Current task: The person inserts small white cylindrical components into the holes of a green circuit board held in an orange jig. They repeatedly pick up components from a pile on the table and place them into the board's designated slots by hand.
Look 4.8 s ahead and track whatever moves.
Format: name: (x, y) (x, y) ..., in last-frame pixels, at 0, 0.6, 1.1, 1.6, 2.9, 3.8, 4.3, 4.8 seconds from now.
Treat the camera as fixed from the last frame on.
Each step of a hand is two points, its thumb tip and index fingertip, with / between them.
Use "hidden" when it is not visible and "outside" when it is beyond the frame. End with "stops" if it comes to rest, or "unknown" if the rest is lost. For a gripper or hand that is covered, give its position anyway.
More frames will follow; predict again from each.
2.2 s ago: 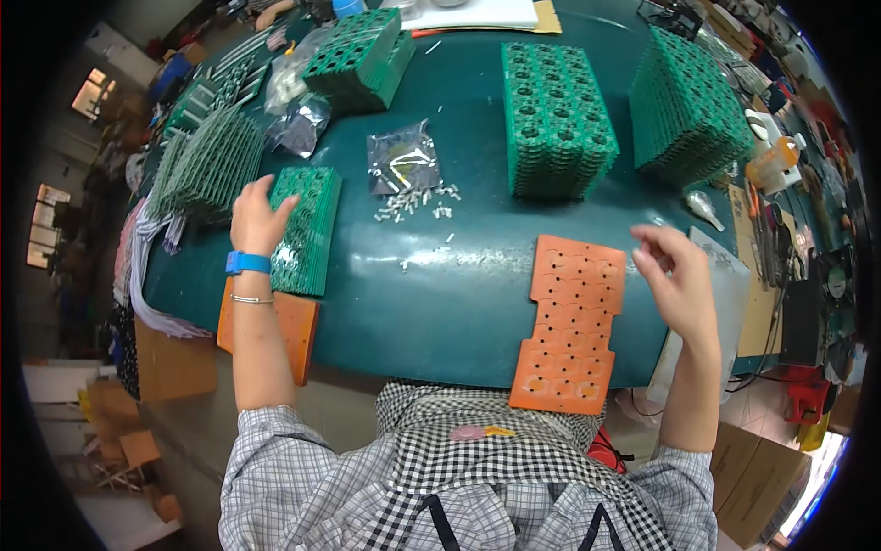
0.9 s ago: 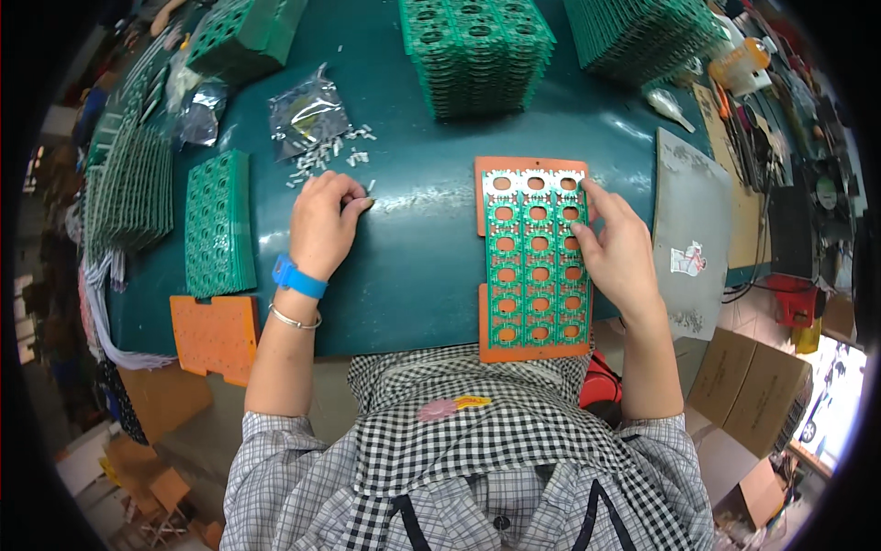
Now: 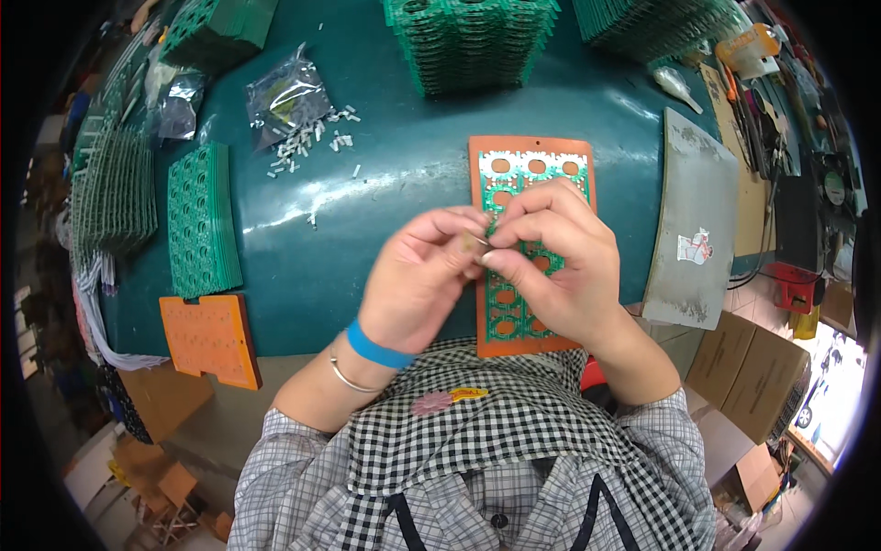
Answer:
left hand: (461, 234)/(473, 228) (370, 185)/(364, 178) (386, 183)/(389, 174) (290, 24)/(291, 18) (367, 172)/(354, 163) (460, 234)/(454, 200) (340, 155)/(332, 145) (482, 222)/(479, 216)
right hand: (497, 257)/(505, 238) (531, 155)/(535, 153) (516, 144)/(519, 143) (513, 145)/(522, 143) (538, 184)/(542, 176) (499, 226)/(505, 222) (534, 165)/(537, 163) (507, 211)/(511, 205)

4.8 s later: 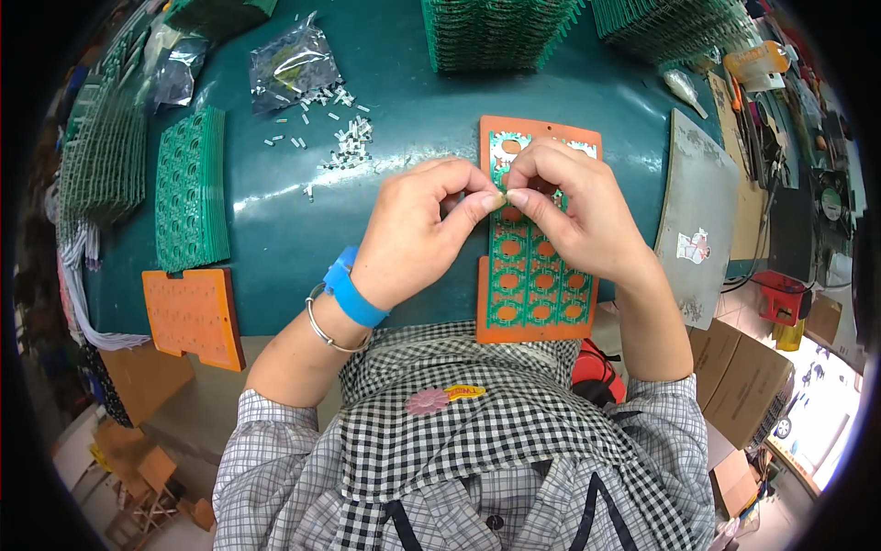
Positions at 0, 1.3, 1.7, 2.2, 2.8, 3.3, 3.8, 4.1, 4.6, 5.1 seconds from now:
left hand: (490, 200)/(486, 196) (362, 136)/(365, 129) (412, 158)/(423, 151) (469, 210)/(473, 194) (495, 242)/(487, 172) (410, 99)/(409, 84) (404, 94)/(393, 90) (411, 150)/(403, 144) (439, 202)/(436, 195) (450, 215)/(451, 203)
right hand: (516, 192)/(521, 185) (531, 163)/(539, 159) (530, 163)/(536, 155) (509, 196)/(506, 185) (505, 231)/(495, 216) (539, 188)/(547, 186) (531, 195)/(534, 192) (531, 195)/(537, 192) (530, 195)/(537, 190) (527, 192)/(531, 185)

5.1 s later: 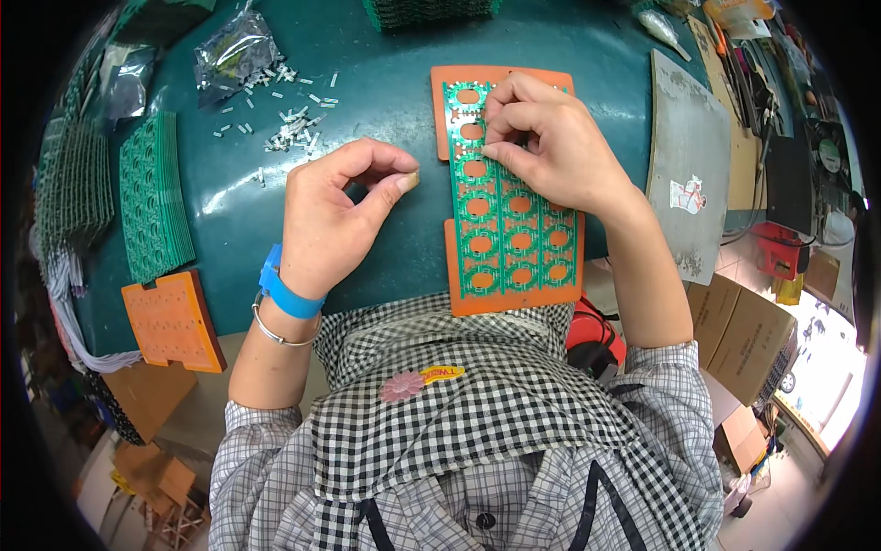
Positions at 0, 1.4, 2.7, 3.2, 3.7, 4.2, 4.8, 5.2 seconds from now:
left hand: (407, 179)/(407, 167) (341, 74)/(325, 73) (392, 181)/(387, 168) (404, 198)/(404, 180) (453, 241)/(454, 197) (328, 140)/(318, 136) (347, 151)/(345, 130) (375, 184)/(380, 151)
right hand: (493, 146)/(497, 138) (494, 170)/(503, 167) (488, 179)/(502, 177) (484, 186)/(491, 168) (468, 241)/(470, 227) (507, 212)/(511, 206) (498, 224)/(505, 219) (490, 221)/(494, 208)

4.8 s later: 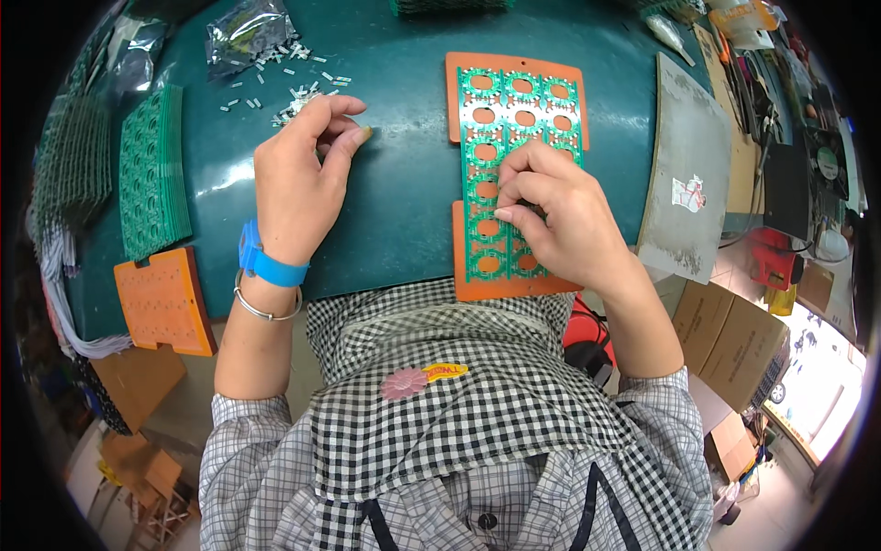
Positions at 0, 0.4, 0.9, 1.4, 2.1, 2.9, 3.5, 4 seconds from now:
left hand: (357, 130)/(356, 108) (384, 163)/(391, 130) (454, 219)/(453, 175) (321, 124)/(312, 119) (353, 133)/(362, 124) (433, 187)/(442, 170) (465, 177)/(475, 161) (440, 152)/(450, 143)
right hand: (505, 211)/(512, 205) (497, 207)/(501, 194) (477, 228)/(488, 215) (521, 249)/(525, 244) (508, 243)/(522, 243) (501, 262)/(511, 250) (535, 135)/(541, 134) (540, 76)/(547, 73)

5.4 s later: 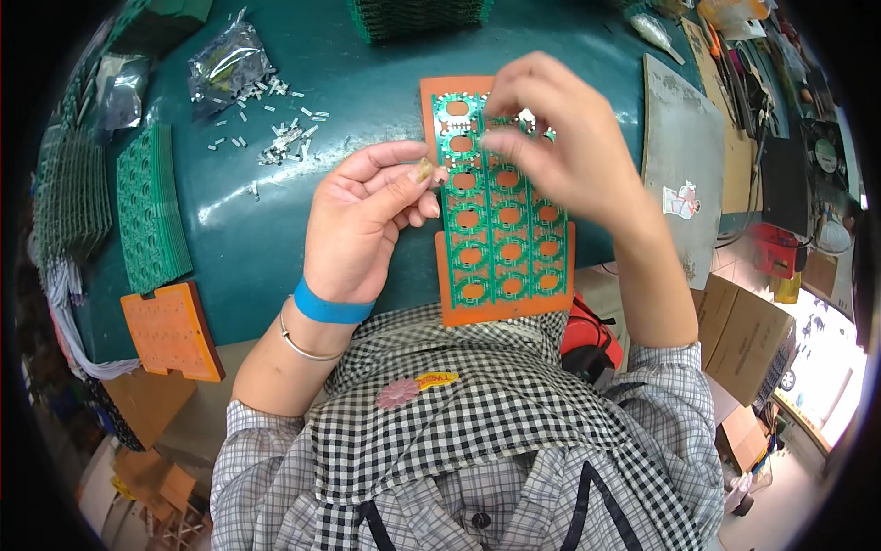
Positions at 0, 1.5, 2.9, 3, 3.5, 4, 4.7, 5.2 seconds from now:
left hand: (415, 170)/(421, 148) (363, 152)/(375, 142) (415, 176)/(421, 158) (419, 179)/(427, 161) (430, 189)/(435, 169) (434, 192)/(439, 170) (315, 125)/(307, 114) (351, 147)/(348, 144)
right hand: (498, 131)/(504, 113) (521, 117)/(528, 114) (529, 147)/(537, 143) (528, 152)/(534, 148) (516, 155)/(522, 140) (505, 179)/(513, 158) (532, 179)/(533, 172) (525, 192)/(526, 187)

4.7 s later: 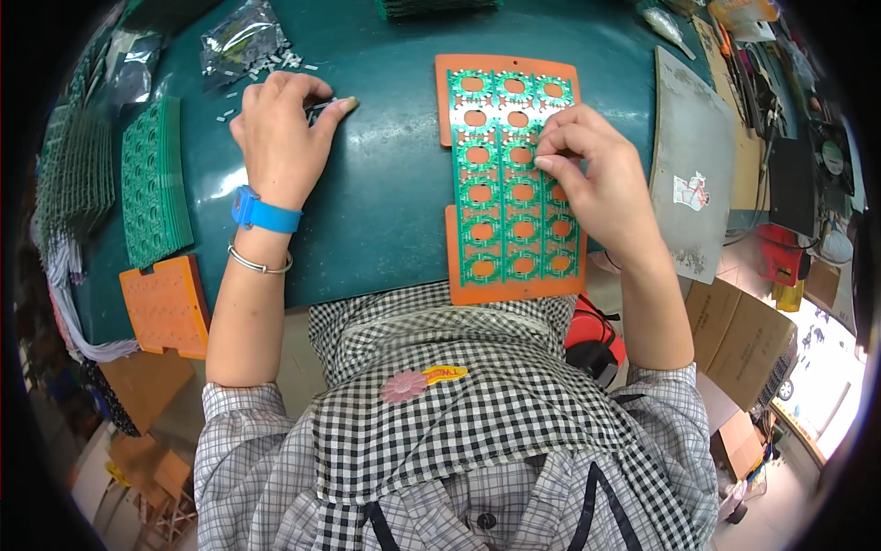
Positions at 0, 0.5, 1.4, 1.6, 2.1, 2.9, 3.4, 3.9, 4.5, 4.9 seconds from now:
left hand: (327, 100)/(319, 89) (363, 122)/(360, 119) (435, 168)/(439, 118) (468, 198)/(478, 140) (326, 124)/(315, 121) (394, 153)/(394, 133) (470, 220)/(473, 188) (492, 257)/(498, 219) (302, 118)/(290, 103) (309, 118)/(303, 120)
right hand: (545, 159)/(546, 152) (538, 172)/(539, 166) (527, 185)/(535, 171) (497, 200)/(511, 182) (546, 204)/(555, 197) (536, 212)/(541, 209) (508, 225)/(518, 213) (514, 248)/(525, 236) (539, 245)/(549, 240) (542, 240)/(552, 233)

